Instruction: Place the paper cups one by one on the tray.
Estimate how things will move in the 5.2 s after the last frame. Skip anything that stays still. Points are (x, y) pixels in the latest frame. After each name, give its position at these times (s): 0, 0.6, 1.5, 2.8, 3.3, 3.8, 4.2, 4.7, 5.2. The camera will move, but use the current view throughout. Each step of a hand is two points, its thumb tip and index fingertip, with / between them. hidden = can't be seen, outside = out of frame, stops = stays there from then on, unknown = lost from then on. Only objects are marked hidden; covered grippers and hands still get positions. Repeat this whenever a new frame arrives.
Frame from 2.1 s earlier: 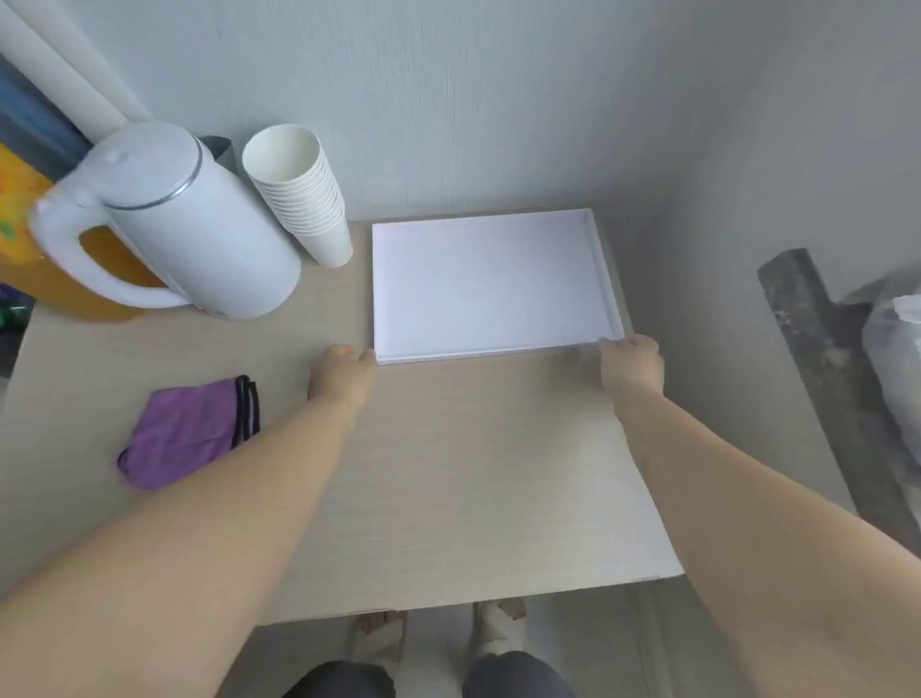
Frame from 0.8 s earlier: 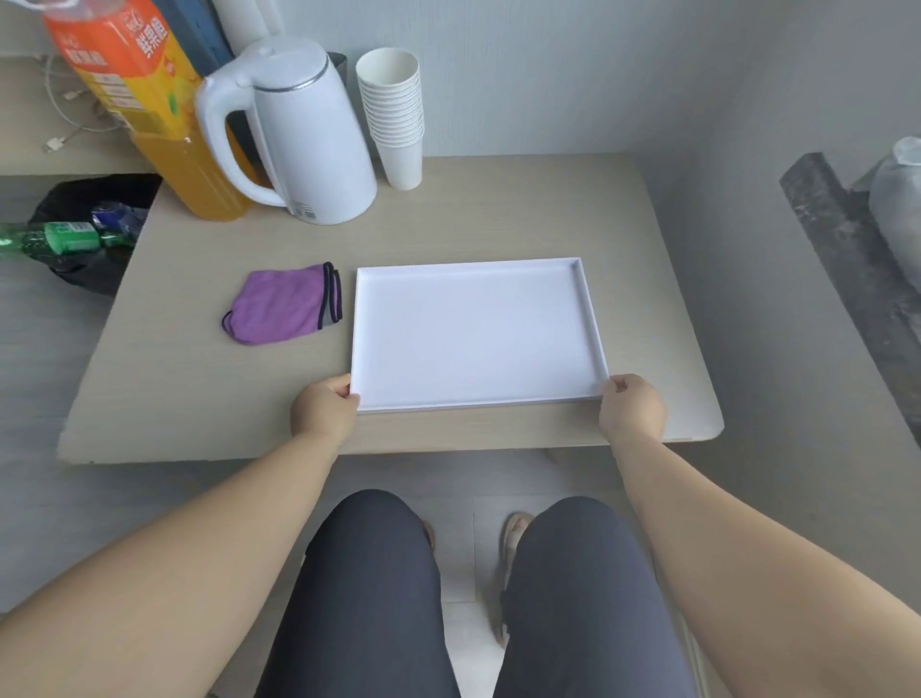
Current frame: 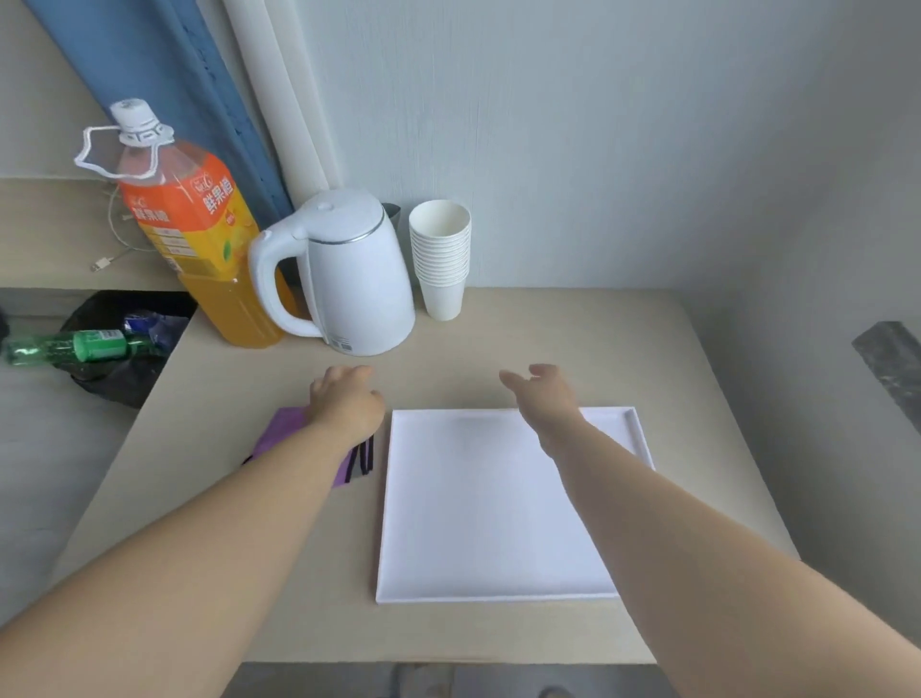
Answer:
stack of white paper cups: (440, 259) (443, 254) (425, 341) (266, 411) (269, 430) (267, 450) (314, 470) (398, 464) (301, 407)
white paper cup: hidden hidden hidden (455, 425) (434, 418) (420, 406) (422, 397) stops
left hand: (369, 384)/(366, 361) (369, 393)/(345, 364) (475, 400)/(412, 325) (289, 405)/(260, 389) (294, 423)/(272, 405) (296, 449)/(274, 419) (349, 470)/(322, 430) (443, 485)/(418, 440) (319, 397)/(307, 375)
right hand: (504, 370)/(531, 364) (411, 301)/(455, 277) (437, 424)/(474, 359) (426, 463)/(468, 406) (423, 465)/(449, 421) (402, 455)/(439, 417) (434, 463)/(438, 436) (425, 556)/(445, 453) (503, 502)/(538, 441)

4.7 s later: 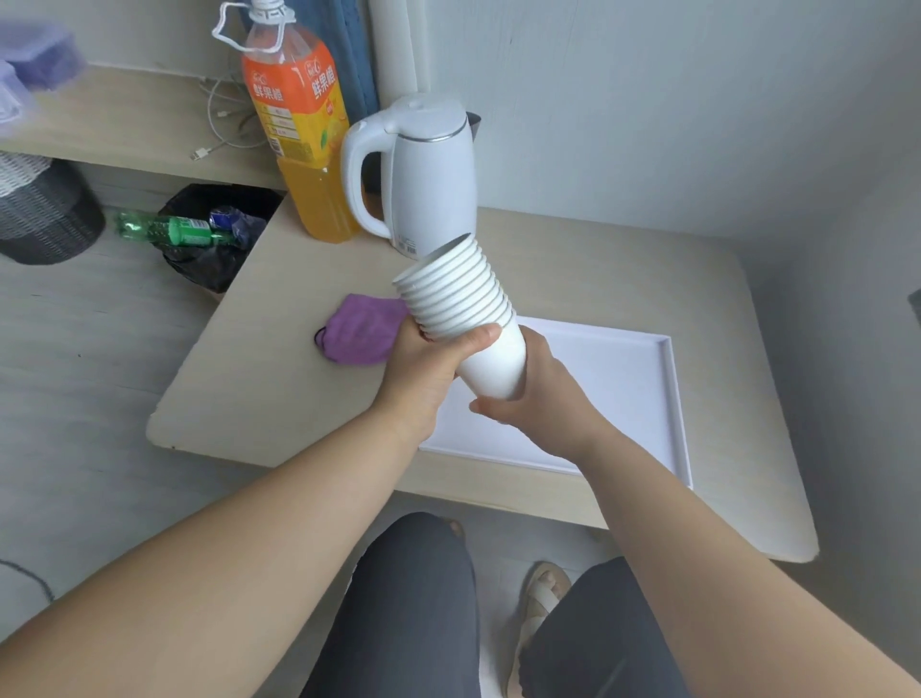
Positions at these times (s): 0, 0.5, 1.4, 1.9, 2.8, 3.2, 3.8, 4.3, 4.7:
stack of white paper cups: (465, 317) (392, 257) (398, 279) (416, 288) (501, 289) (500, 285) (457, 284) (454, 295) (467, 298)
white paper cup: hidden (570, 354) (537, 319) (536, 317) (553, 305) stops
white paper cup: hidden hidden hidden hidden hidden (570, 368) (609, 335) (599, 326) (597, 325)
left hand: (501, 334)/(482, 303) (408, 251)/(395, 239) (412, 280)/(399, 263) (434, 285)/(414, 269) (533, 309)/(510, 283) (520, 281)/(506, 270) (473, 279)/(463, 260) (470, 292)/(461, 272) (491, 294)/(472, 276)
right hand: (473, 403)/(499, 329) (540, 383)/(579, 340) (518, 354)/(546, 330) (515, 350)/(544, 326) (498, 363)/(533, 290) (548, 404)/(587, 319) (583, 360)/(613, 325) (569, 355)/(611, 322) (578, 358)/(606, 335)

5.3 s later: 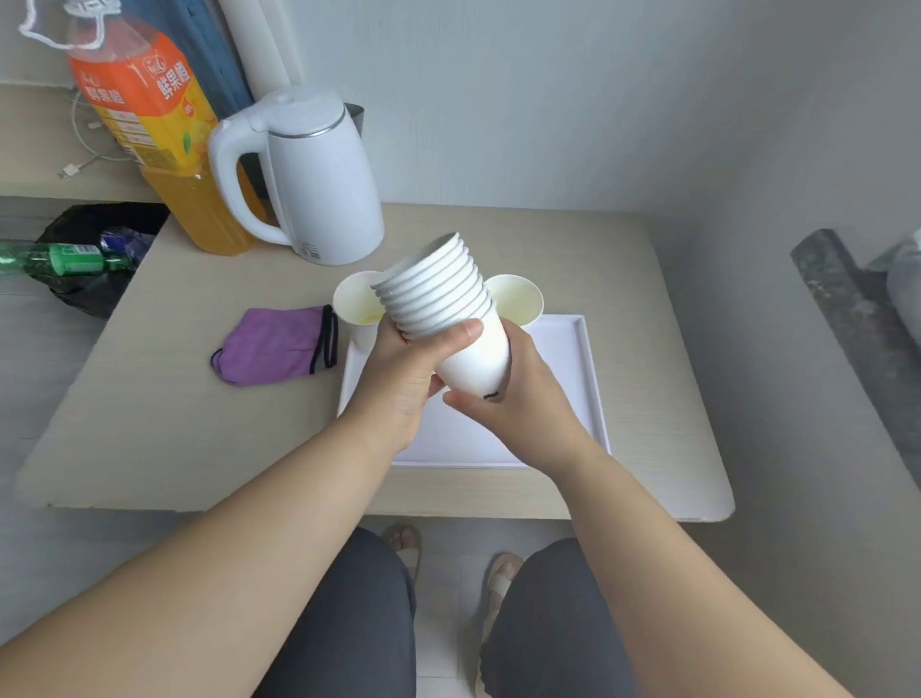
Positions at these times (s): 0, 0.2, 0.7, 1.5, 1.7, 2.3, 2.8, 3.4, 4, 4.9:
stack of white paper cups: (446, 314) (461, 323) (424, 279) (412, 302) (412, 306) (420, 321) (391, 354) (323, 372) (233, 333) (240, 338)
white paper cup: hidden hidden (597, 369) (578, 322) (577, 318) stops
left hand: (478, 331)/(460, 291) (492, 333)/(474, 298) (442, 266)/(428, 256) (424, 298)/(411, 275) (424, 301)/(410, 279) (432, 316)/(417, 293) (419, 376)/(389, 326) (331, 378)/(321, 342) (226, 328)/(216, 307) (234, 337)/(222, 308)
right hand: (445, 391)/(471, 316) (464, 405)/(488, 326) (567, 395)/(600, 351) (549, 352)/(585, 327) (550, 348)/(584, 323) (557, 348)/(593, 317) (372, 422)/(432, 352) (340, 442)/(368, 363) (379, 414)/(417, 364) (388, 401)/(420, 365)

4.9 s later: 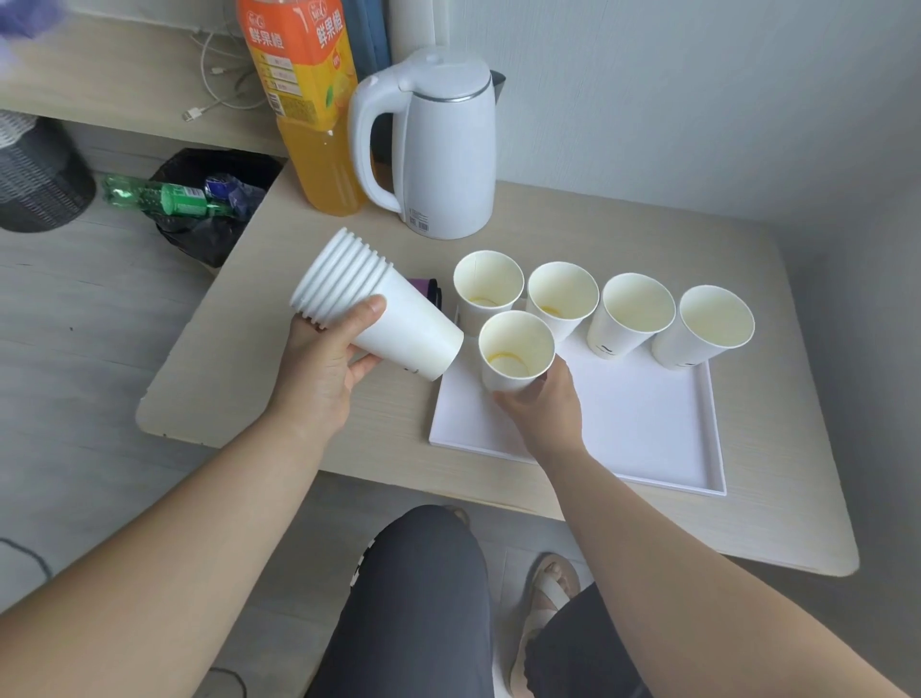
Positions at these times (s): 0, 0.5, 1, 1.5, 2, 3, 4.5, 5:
stack of white paper cups: (378, 305) (434, 325) (540, 363) (481, 295) (450, 309) (492, 333) (554, 326) (571, 346)
white paper cup: hidden hidden hidden (643, 410) (605, 372) stops
left hand: (383, 304)/(359, 271) (448, 334)/(415, 285) (579, 373)/(557, 327) (475, 269)/(460, 260) (454, 284)/(434, 269) (499, 321)/(482, 296) (549, 310)/(536, 283) (570, 330)/(553, 303)
right hand: (490, 387)/(523, 355) (571, 380)/(594, 364) (525, 426)/(559, 342) (608, 433)/(641, 378) (571, 399)/(608, 355) (651, 409)/(673, 375) (662, 420)/(705, 382) (664, 420)/(705, 389)

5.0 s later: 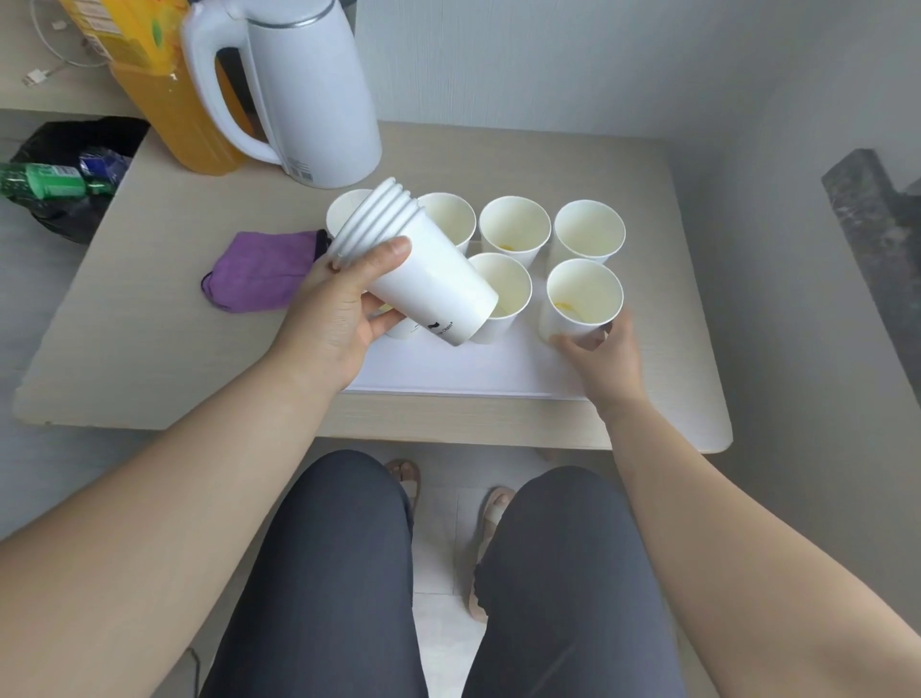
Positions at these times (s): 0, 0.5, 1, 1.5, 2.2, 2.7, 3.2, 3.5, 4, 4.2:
stack of white paper cups: (416, 263) (415, 283) (405, 323) (351, 354) (227, 321) (238, 319) (263, 325) (263, 326) (301, 327) (343, 315)
white paper cup: hidden hidden hidden hidden (394, 335) (384, 349) (441, 344) (439, 333) (435, 343) (435, 350)
left hand: (404, 245)/(396, 223) (408, 269)/(402, 246) (411, 317)/(379, 282) (354, 352)/(320, 313) (197, 300)/(201, 288) (216, 300)/(216, 282) (237, 310)/(238, 289) (239, 311)/(240, 290) (277, 316)/(273, 291) (329, 309)/(311, 274)
right hand: (552, 336)/(590, 302) (554, 335)/(592, 303) (525, 353)/(544, 343) (358, 424)/(390, 337) (378, 392)/(408, 317) (375, 407)/(395, 327) (415, 391)/(452, 331) (418, 377)/(460, 324) (440, 394)/(464, 337) (489, 341)/(495, 322)

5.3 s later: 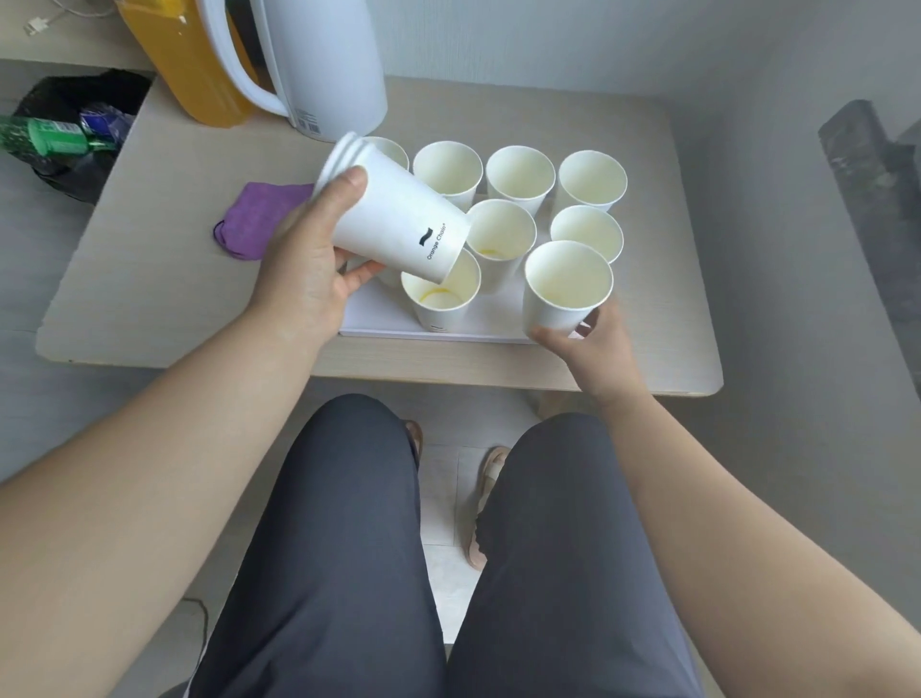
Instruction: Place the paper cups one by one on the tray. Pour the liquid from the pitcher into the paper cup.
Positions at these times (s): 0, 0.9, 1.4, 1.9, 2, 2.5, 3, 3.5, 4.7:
stack of white paper cups: (391, 210) (385, 233) (426, 246) (428, 135) (423, 91) (408, 19) (409, 44) stops
white paper cup: (564, 288) (544, 294) stops
white electric kettle: (317, 50) (317, 50) (317, 50) (317, 50) (317, 50) (317, 50) (317, 50) (317, 50) (325, 68)
left hand: (361, 178)/(365, 176) (358, 203)/(364, 196) (407, 216)/(405, 206) (389, 86)/(378, 83) (344, 75)/(347, 84) (319, 197)/(302, 180) (323, 199)/(305, 177) (319, 200)/(307, 186) (267, 29)/(260, 28)
right hand: (530, 329)/(571, 280) (513, 332)/(552, 299) (606, 313)/(615, 291) (406, 209)/(427, 149) (415, 158)/(412, 137) (409, 73)/(421, 53) (398, 93)/(431, 68) (445, 69)/(475, 53) outside

